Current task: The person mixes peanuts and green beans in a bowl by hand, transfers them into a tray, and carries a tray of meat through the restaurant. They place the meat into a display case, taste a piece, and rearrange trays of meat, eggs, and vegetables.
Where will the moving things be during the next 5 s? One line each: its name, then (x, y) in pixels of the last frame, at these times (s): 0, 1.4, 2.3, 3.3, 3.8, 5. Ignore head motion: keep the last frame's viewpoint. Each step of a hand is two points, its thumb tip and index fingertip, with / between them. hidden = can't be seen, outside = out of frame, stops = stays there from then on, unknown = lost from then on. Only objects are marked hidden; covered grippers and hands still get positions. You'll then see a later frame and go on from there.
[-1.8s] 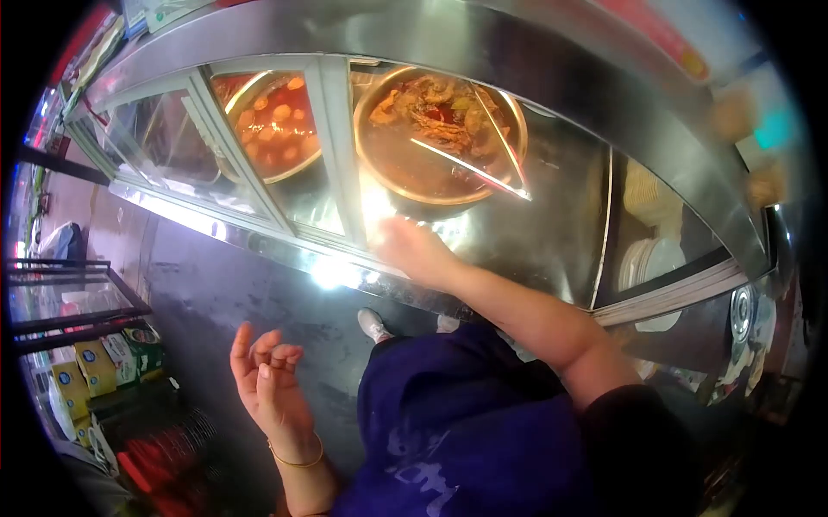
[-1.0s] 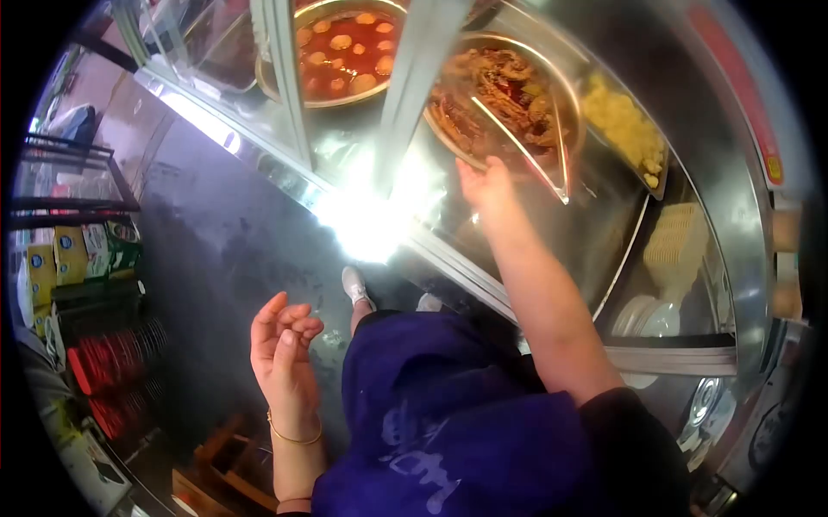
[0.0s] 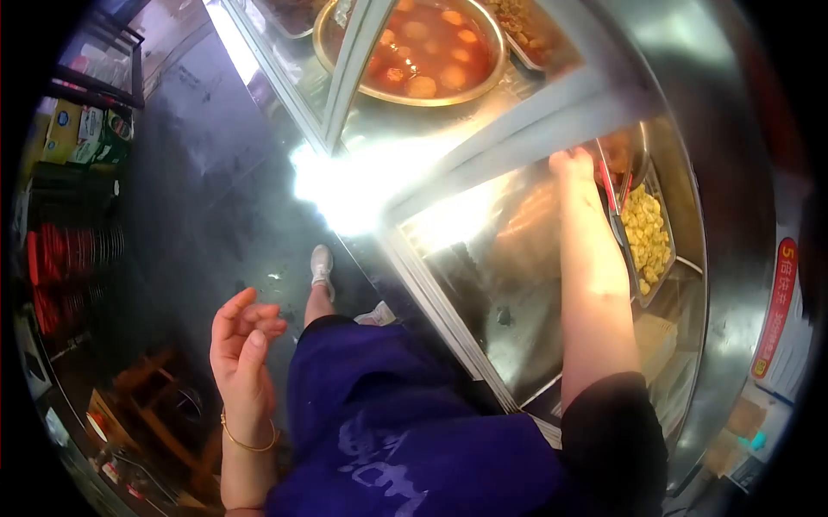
round metal bowl of braised meat with tongs: (611, 145) (614, 172) stops
left hand: (259, 330)/(249, 290) (325, 408)/(330, 360) (271, 273)/(295, 253) outside outside (176, 496)/(175, 491)
right hand: (578, 146)/(569, 134) (486, 362)/(489, 366) (359, 426)/(360, 425) (168, 405)/(172, 405) (150, 447)/(150, 442) (133, 465)/(135, 464)

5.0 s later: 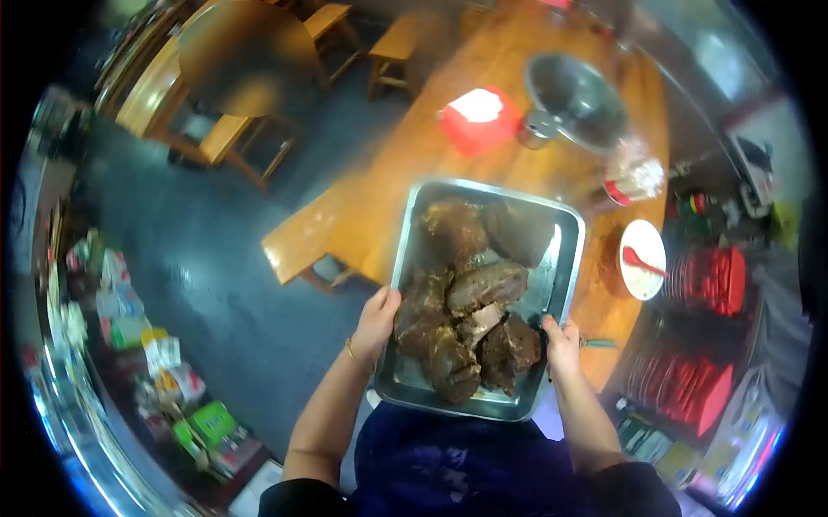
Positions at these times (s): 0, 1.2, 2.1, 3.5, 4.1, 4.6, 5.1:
rectangular metal tray of dark meat: (479, 300) (329, 422) (367, 383) (333, 472) (334, 482) (331, 464) (323, 470)
left hand: (395, 292)/(405, 295) (366, 472)/(364, 459) (360, 447)/(351, 429) (388, 442)/(403, 433) (378, 454)/(377, 440) (374, 440)/(372, 435) (349, 437)/(347, 432)
right hand: (544, 316)/(537, 310) (305, 364)/(304, 366) (299, 341)/(298, 336) (282, 436)/(276, 438) (320, 407)/(322, 412) (251, 403)/(255, 408) (314, 323)/(322, 319)

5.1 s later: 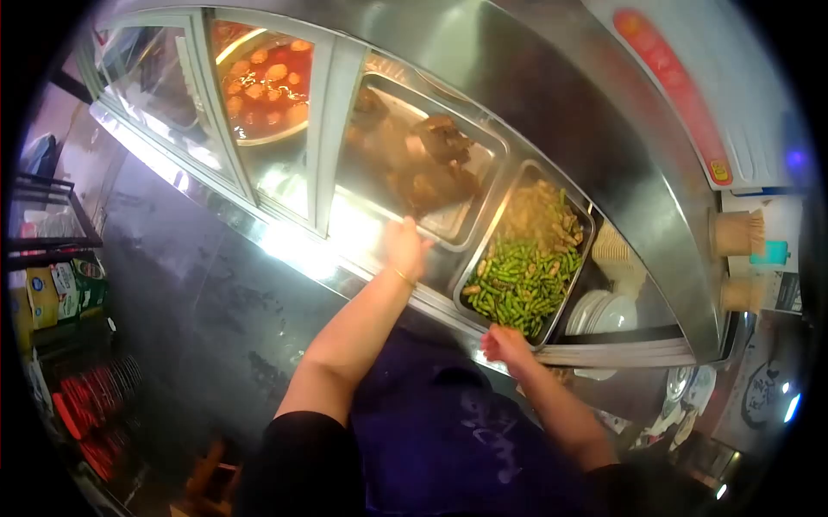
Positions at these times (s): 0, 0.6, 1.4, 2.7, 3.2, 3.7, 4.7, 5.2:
rectangular metal tray of dark meat: (417, 162) (404, 177) (404, 177) (404, 177) (404, 177) (404, 177) (404, 177) hidden
sliding glass door panel: (274, 116) (274, 116) (246, 150) (478, 238) (471, 241) (471, 241) (471, 241) hidden
sliding glass door panel: hidden hidden hidden (60, 260) (52, 198) (61, 188) hidden hidden
left hand: (408, 217)/(410, 218) (352, 270)/(342, 251) (290, 244)/(291, 235) (555, 420)/(570, 398) (183, 169)/(157, 171) (223, 188)/(199, 188) (393, 422)/(413, 400) (447, 509)/(459, 499)
right hand: (493, 327)/(487, 331) (509, 321)/(503, 317) (485, 384)/(486, 381) (507, 452)/(506, 450) (479, 424)/(479, 425) (463, 440)/(466, 443) (413, 482)/(408, 482) outside

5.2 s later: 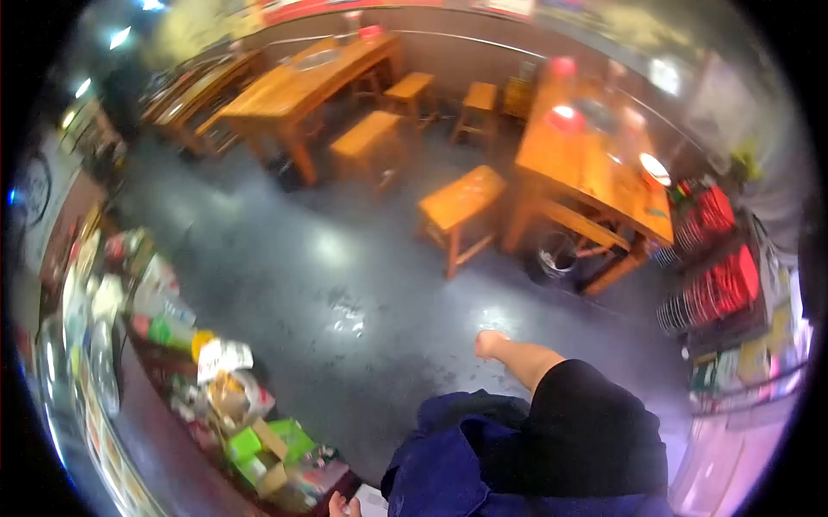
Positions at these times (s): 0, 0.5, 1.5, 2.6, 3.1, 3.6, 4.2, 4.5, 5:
left hand: (355, 499)/(339, 493) (328, 428)/(323, 428) (226, 272)/(228, 280) (148, 204)/(148, 209) (152, 210)/(154, 211) (121, 178)/(123, 180) (123, 188)/(124, 189) (117, 187)/(119, 186) (115, 158)/(115, 161)
right hand: (482, 351)/(484, 351) (519, 371)/(522, 361) (341, 188)/(348, 189) (223, 143)/(224, 142) (172, 140)/(174, 140) (184, 138)/(187, 138) (141, 140)/(142, 141) (141, 144)/(142, 144) (149, 133)/(152, 133)

